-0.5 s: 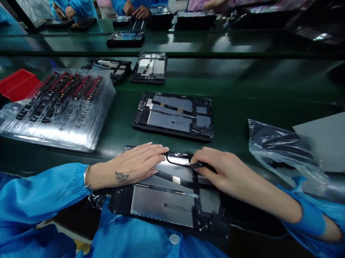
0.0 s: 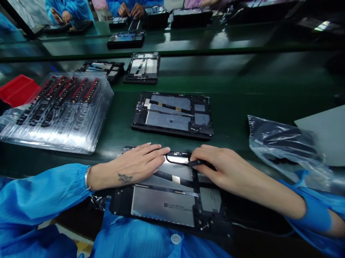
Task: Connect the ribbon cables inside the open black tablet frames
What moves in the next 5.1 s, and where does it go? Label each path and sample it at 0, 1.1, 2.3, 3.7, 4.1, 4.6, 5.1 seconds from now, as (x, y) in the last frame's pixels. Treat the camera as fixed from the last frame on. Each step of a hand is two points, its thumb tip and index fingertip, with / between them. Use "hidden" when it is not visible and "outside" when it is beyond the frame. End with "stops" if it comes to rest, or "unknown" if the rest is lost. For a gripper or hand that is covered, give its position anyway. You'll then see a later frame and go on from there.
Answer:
open black tablet frame: (170, 192) (170, 192) (168, 190) (166, 185) (169, 181) (171, 186) hidden
black tweezers: (198, 163) (205, 161) (199, 163) outside outside (225, 254) hidden
left hand: (156, 167)/(164, 162) (161, 168)/(169, 158) (155, 169)/(169, 157) (171, 153)/(177, 150) (171, 147)/(167, 149) (174, 141)/(175, 131) (174, 191)/(153, 173)
right hand: (195, 161)/(192, 166) (196, 161)/(194, 164) (195, 160)/(195, 165) (231, 255)/(165, 234) outside/(158, 228) (197, 236)/(177, 251) outside/(334, 189)

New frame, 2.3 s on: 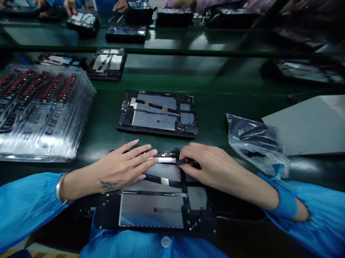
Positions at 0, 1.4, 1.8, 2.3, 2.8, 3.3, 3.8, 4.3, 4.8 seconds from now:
open black tablet frame: (157, 193) (155, 187) (158, 183) (160, 194) hidden (187, 179) (181, 177) (134, 233) (161, 188)
black tweezers: (186, 162) outside outside outside hidden (264, 202) (246, 191) hidden (173, 217)
left hand: (143, 172)/(157, 159) (159, 155)/(165, 151) (159, 149)/(155, 150) (161, 145)/(162, 134) unknown
right hand: (182, 159)/(183, 164) outside/(154, 247) outside/(146, 246) (187, 242)/outside (332, 206)/(304, 186) (223, 176)/(217, 156) (213, 170)/(206, 153) unknown

